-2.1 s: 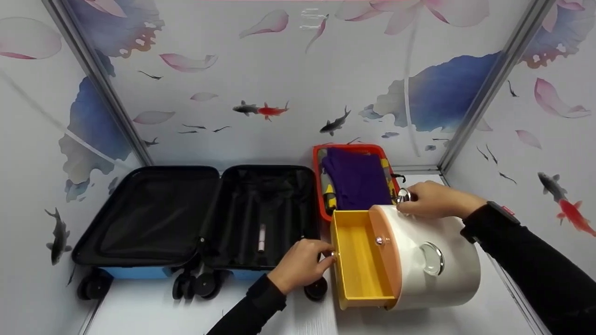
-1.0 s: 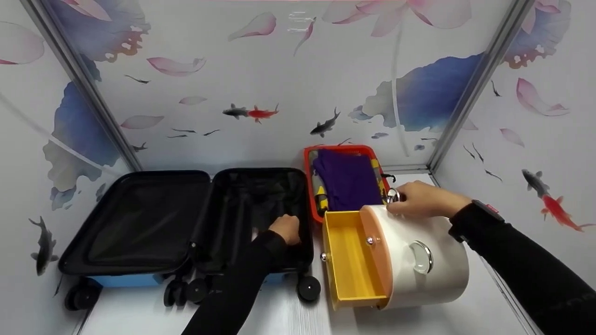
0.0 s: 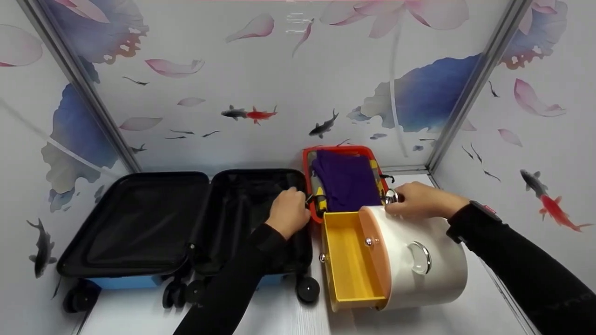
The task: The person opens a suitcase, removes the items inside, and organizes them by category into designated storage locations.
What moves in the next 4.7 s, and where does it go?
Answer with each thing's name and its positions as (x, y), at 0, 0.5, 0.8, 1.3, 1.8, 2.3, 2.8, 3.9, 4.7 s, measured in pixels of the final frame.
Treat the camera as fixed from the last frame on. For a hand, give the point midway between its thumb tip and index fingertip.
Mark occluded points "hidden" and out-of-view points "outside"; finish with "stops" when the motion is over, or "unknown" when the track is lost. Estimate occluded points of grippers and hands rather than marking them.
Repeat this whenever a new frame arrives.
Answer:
black lipstick tube: (309, 198) (354, 248) (359, 263) (362, 265) (360, 290) (360, 290) (360, 290) hidden hidden
left hand: (309, 211) (346, 252) (352, 262) (355, 263) (326, 238) (330, 258) (345, 258) (367, 259) (362, 273)

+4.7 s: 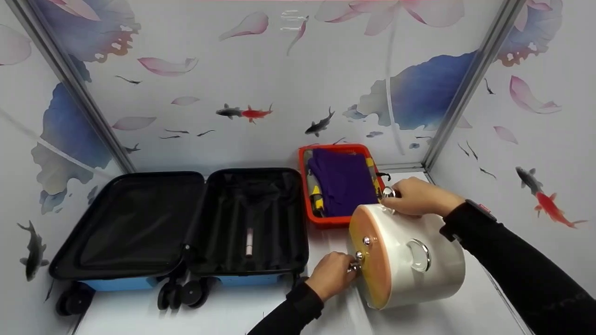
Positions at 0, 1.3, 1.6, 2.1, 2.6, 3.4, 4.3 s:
pink lip gloss tube: (250, 242) (250, 242) (250, 242) (250, 242) (250, 242) (250, 249) (341, 266)
left hand: (359, 272) (320, 277) (319, 276) (290, 217) (261, 225) (263, 238) (343, 250)

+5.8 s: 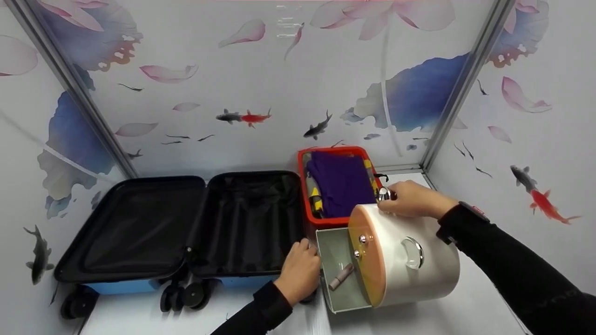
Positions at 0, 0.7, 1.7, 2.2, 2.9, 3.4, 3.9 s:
white cosmetic organizer with colored drawers: (405, 255) (406, 255) (405, 254) (405, 255) (405, 255) (413, 255) (430, 250)
left hand: (317, 265) (324, 267) (357, 265) (326, 249) (294, 273) stops
right hand: (389, 208) (385, 206) (384, 198) (384, 197) (385, 203) (397, 205) (419, 199)

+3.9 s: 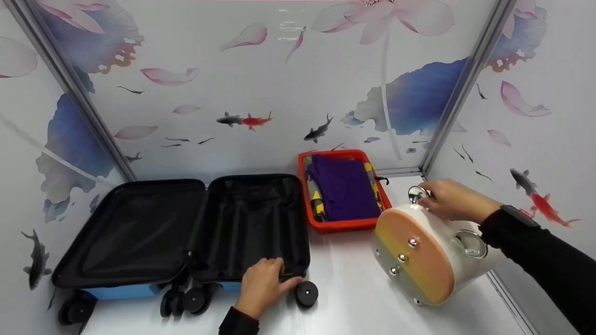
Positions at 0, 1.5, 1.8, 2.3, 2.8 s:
white cosmetic organizer with colored drawers: (433, 253) (431, 198) (427, 192) (417, 179) (413, 171)
right hand: (421, 203) (431, 173) (426, 170) (414, 155) (411, 143)

